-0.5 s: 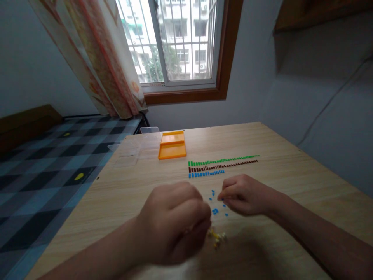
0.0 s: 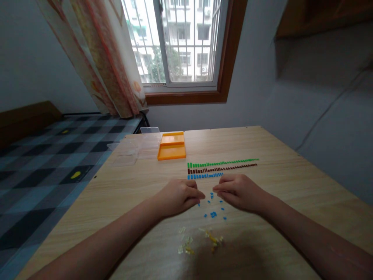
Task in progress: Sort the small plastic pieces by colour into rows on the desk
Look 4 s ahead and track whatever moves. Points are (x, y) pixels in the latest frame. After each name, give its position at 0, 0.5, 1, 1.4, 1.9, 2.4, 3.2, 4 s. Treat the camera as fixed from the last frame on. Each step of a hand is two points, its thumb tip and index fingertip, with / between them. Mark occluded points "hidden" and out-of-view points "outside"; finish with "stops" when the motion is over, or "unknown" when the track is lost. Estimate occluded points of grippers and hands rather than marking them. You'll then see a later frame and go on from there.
small blue plastic piece: (212, 194) (211, 195) (229, 173) (225, 174) (224, 173) (222, 174) hidden hidden
small blue plastic piece: (212, 198) (212, 198) (212, 198) (212, 198) (212, 198) (212, 198) (211, 197) (227, 176)
left hand: (198, 201)/(204, 200) (204, 206)/(210, 206) (201, 199)/(204, 201) (201, 199)/(203, 202) stops
right hand: (219, 193)/(213, 194) (214, 195)/(212, 196) (231, 173)/(228, 176) (228, 173)/(226, 176) (227, 173)/(225, 175) (219, 187)/(216, 189) (214, 195)/(214, 196) (229, 176)/(228, 179)

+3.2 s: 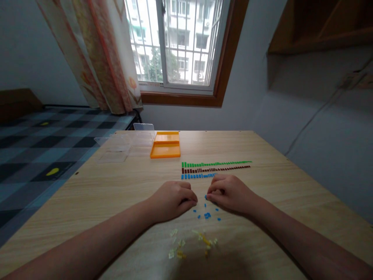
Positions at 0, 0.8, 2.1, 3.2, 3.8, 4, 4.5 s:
small blue plastic piece: (206, 197) (222, 176) stops
small blue plastic piece: (215, 202) (215, 202) hidden (216, 202) (209, 195) stops
left hand: (194, 203)/(196, 206) (193, 202)/(195, 205) (188, 205)/(196, 210) (185, 201)/(196, 207) (183, 201)/(194, 208) (185, 206)/(197, 212) (187, 214)/(204, 221)
right hand: (208, 195)/(208, 197) (224, 177)/(222, 180) (216, 204)/(208, 205) (227, 202)/(217, 207) (222, 212)/(209, 217) (220, 210)/(209, 215) (223, 214)/(211, 219)

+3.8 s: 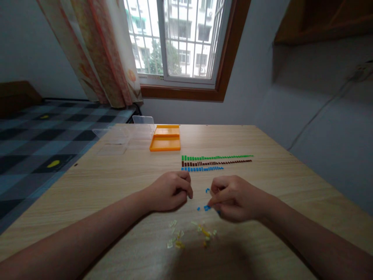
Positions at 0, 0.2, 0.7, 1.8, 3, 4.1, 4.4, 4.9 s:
small blue plastic piece: (208, 208) (208, 208) (208, 208) (208, 208) (208, 209) hidden hidden (224, 190)
left hand: (182, 194)/(193, 201) (184, 198)/(196, 204) (186, 207)/(203, 214) (195, 206)/(205, 201) (191, 208)/(208, 211) (191, 206)/(206, 204) (191, 200)/(205, 200) (190, 198)/(202, 201)
right hand: (221, 205)/(208, 210) (220, 203)/(208, 207) (222, 207)/(210, 211) (222, 191)/(215, 195) (215, 213)/(211, 218) (221, 202)/(217, 208) (227, 190)/(225, 195) (237, 191)/(232, 197)

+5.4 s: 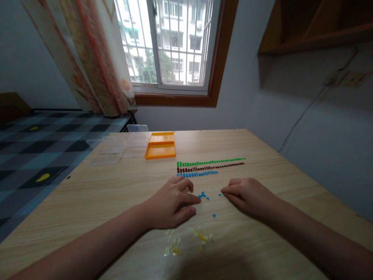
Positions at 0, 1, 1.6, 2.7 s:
small blue plastic piece: (220, 194) (220, 194) (223, 176) (218, 171)
left hand: (195, 211)/(201, 207) (176, 174)/(183, 179) (172, 170)/(178, 177) (174, 172)/(178, 182)
right hand: (226, 195)/(221, 199) (228, 180)/(223, 180) (226, 178)/(223, 180) (221, 171)/(218, 171)

